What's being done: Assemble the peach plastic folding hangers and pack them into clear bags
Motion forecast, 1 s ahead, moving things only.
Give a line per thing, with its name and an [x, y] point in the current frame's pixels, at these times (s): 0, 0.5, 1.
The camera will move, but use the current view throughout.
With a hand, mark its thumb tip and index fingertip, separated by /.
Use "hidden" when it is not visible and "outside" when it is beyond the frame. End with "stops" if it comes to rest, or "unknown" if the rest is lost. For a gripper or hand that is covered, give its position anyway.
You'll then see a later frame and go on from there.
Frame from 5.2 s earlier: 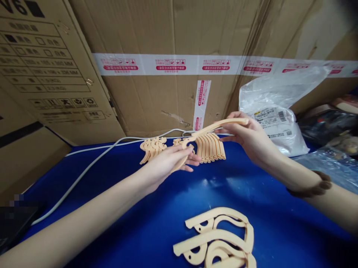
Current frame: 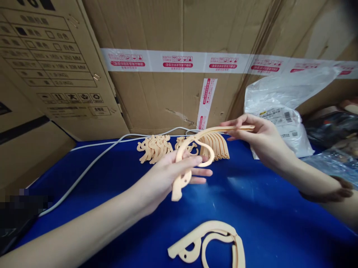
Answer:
peach folding hanger: [191, 153] [189, 166] [191, 146]
long peach hanger arm: [225, 129] [210, 148] [211, 141]
left hand: [205, 158]/[208, 160] [204, 169]/[210, 164] [203, 142]/[204, 143]
right hand: [229, 130]/[235, 127] [215, 151]/[209, 152] [212, 132]/[212, 131]

